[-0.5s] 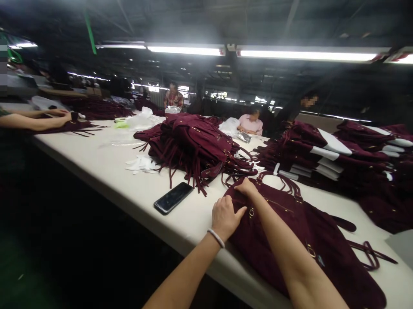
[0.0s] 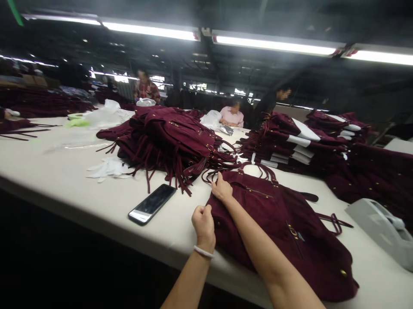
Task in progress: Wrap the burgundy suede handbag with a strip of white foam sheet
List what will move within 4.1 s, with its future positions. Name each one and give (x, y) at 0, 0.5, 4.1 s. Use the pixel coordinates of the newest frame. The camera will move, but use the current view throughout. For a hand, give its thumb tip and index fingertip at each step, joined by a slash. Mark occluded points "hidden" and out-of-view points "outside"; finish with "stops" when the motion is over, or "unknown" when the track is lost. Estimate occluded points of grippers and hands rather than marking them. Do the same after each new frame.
burgundy suede handbag: (281, 227) (279, 229) (320, 235)
left hand: (208, 207)/(206, 217) (214, 205)/(213, 211) (275, 241)/(274, 225)

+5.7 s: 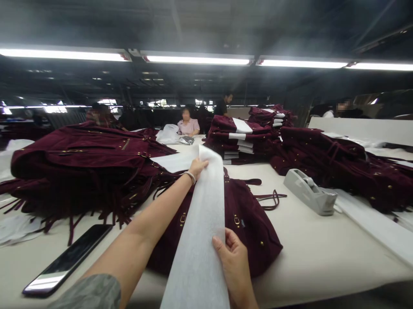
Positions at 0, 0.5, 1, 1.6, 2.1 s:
white foam sheet strip: (208, 202) (211, 203) (212, 216) (214, 230) (215, 218)
left hand: (211, 159)/(208, 155) (212, 168)/(208, 160) (216, 192)/(218, 187) (212, 292)/(217, 249) (218, 298)/(219, 250)
right hand: (215, 235)/(214, 229) (220, 262)/(218, 254) (229, 254)/(225, 245) (226, 295)/(232, 264) (249, 280)/(258, 253)

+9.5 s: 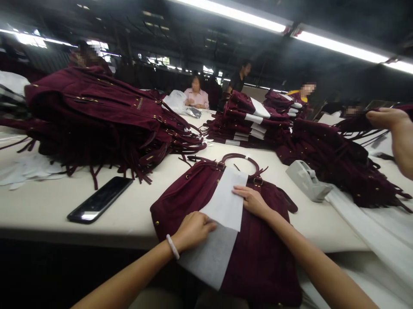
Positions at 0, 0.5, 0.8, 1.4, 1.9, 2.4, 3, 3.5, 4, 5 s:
burgundy suede handbag: (226, 223) (226, 223) (226, 223) (226, 223) (226, 223) (226, 223) (216, 196) (219, 193) (218, 189) (225, 187)
white foam sheet strip: (221, 219) (218, 224) (219, 217) (223, 198) (219, 187) (216, 186) (212, 244) stops
left hand: (215, 223)/(203, 230) (222, 212)/(217, 222) (218, 212)/(217, 218) (225, 200)/(221, 205) (221, 183)/(217, 187) (213, 195)/(213, 196) (184, 219)/(191, 203) (193, 223)/(195, 199) (201, 220)/(201, 201) (207, 192)/(208, 188)
right hand: (240, 197)/(230, 191) (237, 213)/(226, 209) (248, 235)/(236, 227) (275, 220)/(275, 206) (271, 194)/(266, 187) (268, 208)/(271, 199) (245, 234)/(247, 214) (254, 223)/(253, 212) (257, 217)/(250, 201) (250, 211)/(255, 210)

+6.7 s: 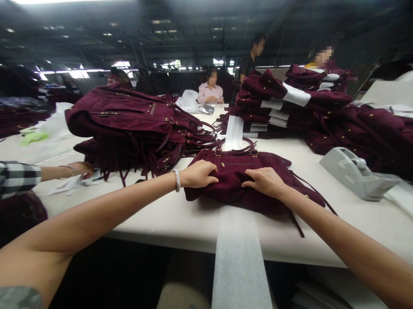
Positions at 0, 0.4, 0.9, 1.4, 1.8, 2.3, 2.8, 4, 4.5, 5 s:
burgundy suede handbag: (239, 179) (236, 176) (237, 174) (235, 170) (233, 169) (234, 173) (232, 173) (231, 174) (233, 176) (235, 179)
left hand: (217, 180)/(215, 175) (209, 171)/(210, 173) (201, 172)/(210, 170) (199, 177)/(212, 175) (196, 177)/(210, 172) (192, 177)/(204, 169) (190, 180)/(204, 175) (199, 192)/(215, 188) (207, 192)/(222, 185) (196, 176)/(214, 173)
right hand: (243, 184)/(250, 180) (253, 190)/(250, 177) (274, 189)/(277, 189) (290, 193)/(283, 188) (278, 186)/(277, 184) (285, 180)/(288, 179) (290, 197)/(277, 193) (265, 213)/(245, 193) (251, 216)/(241, 199) (244, 209)/(245, 188)

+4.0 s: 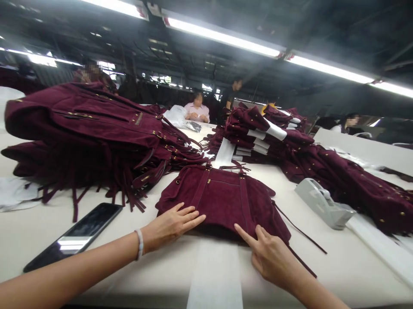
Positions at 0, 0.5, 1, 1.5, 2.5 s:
burgundy suede handbag: (223, 202) (224, 203) (227, 208) (224, 219) (220, 218)
left hand: (184, 224)/(204, 219) (194, 223)/(212, 215) (184, 204)/(206, 200) (178, 237)/(197, 233) (229, 265)/(243, 248)
right hand: (258, 250)/(237, 225) (243, 254)/(232, 232) (236, 245)/(238, 219) (255, 256)/(236, 243) (253, 262)/(243, 239)

